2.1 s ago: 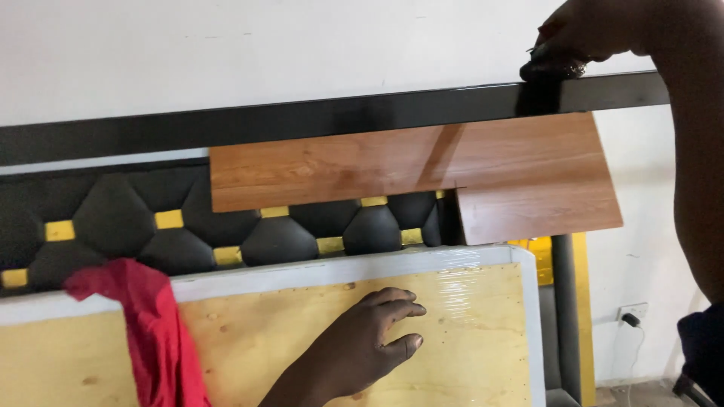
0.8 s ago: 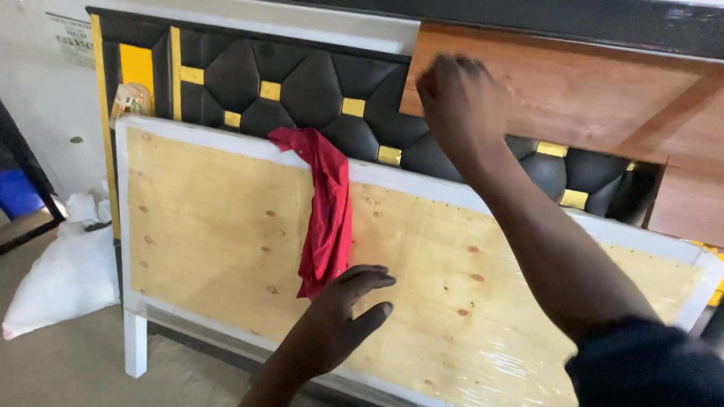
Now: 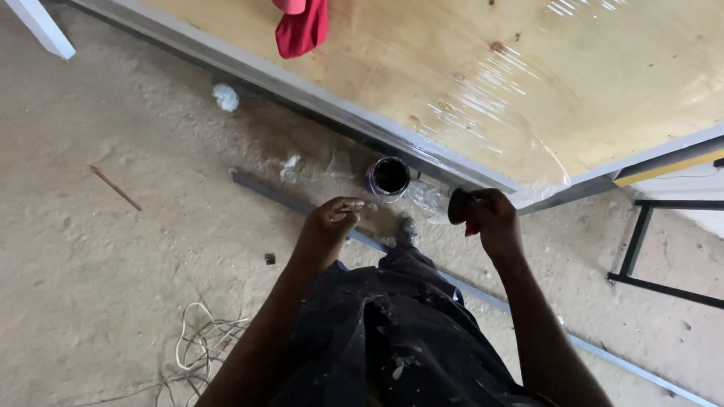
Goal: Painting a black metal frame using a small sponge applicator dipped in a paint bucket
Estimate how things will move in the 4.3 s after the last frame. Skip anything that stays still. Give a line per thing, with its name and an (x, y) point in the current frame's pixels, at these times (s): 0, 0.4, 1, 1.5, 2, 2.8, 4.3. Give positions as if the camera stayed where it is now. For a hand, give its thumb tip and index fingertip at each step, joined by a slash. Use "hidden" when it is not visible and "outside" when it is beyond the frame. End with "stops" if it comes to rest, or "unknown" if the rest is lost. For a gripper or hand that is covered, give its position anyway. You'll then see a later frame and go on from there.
paint-soaked black sponge applicator: (460, 207) (449, 201) (398, 221) (395, 192) (334, 171) (247, 150) (247, 150)
purple paint bucket: (388, 177) (388, 177) (388, 177) (383, 183) (309, 167) (243, 136) (243, 136)
left hand: (360, 215)/(364, 202) (372, 220)/(375, 211) (407, 204)/(406, 203) (364, 218)/(365, 216) (272, 224)/(276, 220) (236, 172)/(241, 171) (233, 162)/(241, 161)
right hand: (469, 201)/(469, 197) (453, 185)/(453, 194) (394, 212)/(391, 204) (393, 183)/(396, 188) (330, 163)/(335, 167) (244, 142)/(245, 144) (244, 144)/(245, 147)

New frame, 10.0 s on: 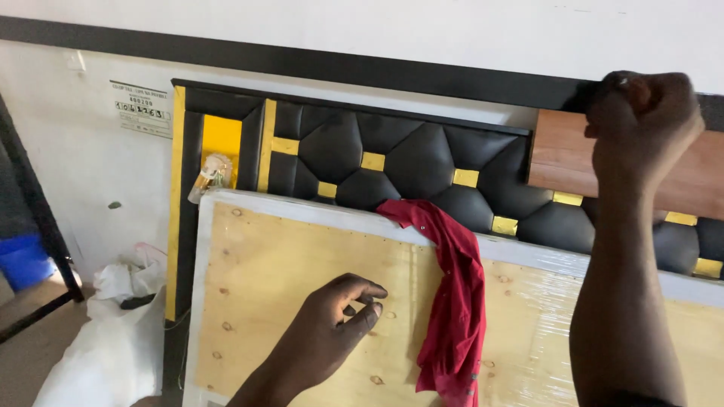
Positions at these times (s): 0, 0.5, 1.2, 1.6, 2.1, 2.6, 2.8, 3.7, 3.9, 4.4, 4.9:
paint-soaked black sponge applicator: (609, 93) (410, 79) (221, 44) (473, 74) (458, 55) (530, 65) outside outside outside (494, 107) (254, 96)
left hand: (378, 306)/(386, 297) (359, 268)/(370, 263) (245, 212)/(262, 213) (251, 227)/(275, 231) (268, 212)/(286, 214) (467, 272)/(477, 271) (555, 312)/(564, 309) (539, 318)/(540, 315) (490, 304)/(496, 299) (337, 285)/(348, 280) (219, 304)/(235, 300)
right hand: (614, 103)/(620, 106) (407, 87)/(416, 80) (231, 42)/(237, 34) (477, 74)/(477, 77) (467, 52)/(463, 47) (549, 48)/(552, 50) outside outside outside (485, 118)/(490, 118) (261, 109)/(264, 110)

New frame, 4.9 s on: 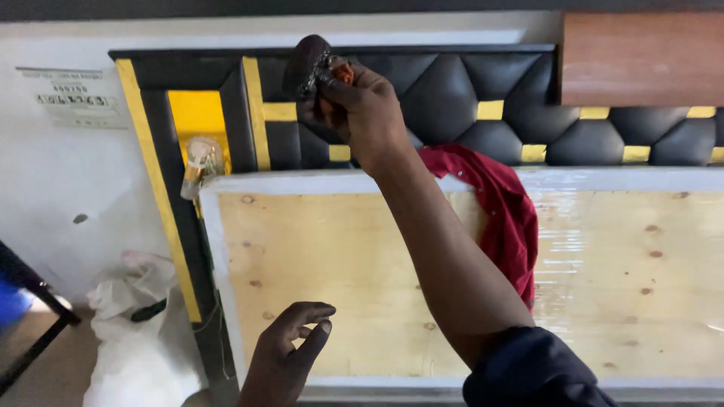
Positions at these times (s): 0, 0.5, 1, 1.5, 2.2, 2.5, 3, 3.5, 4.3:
paint-soaked black sponge applicator: (310, 66) (410, 296) outside outside outside outside outside outside outside
left hand: (326, 325)/(334, 313) (360, 388)/(370, 385) outside outside outside outside outside outside outside
right hand: (320, 83)/(326, 84) (423, 296)/(426, 304) (481, 406)/outside outside outside outside outside outside outside

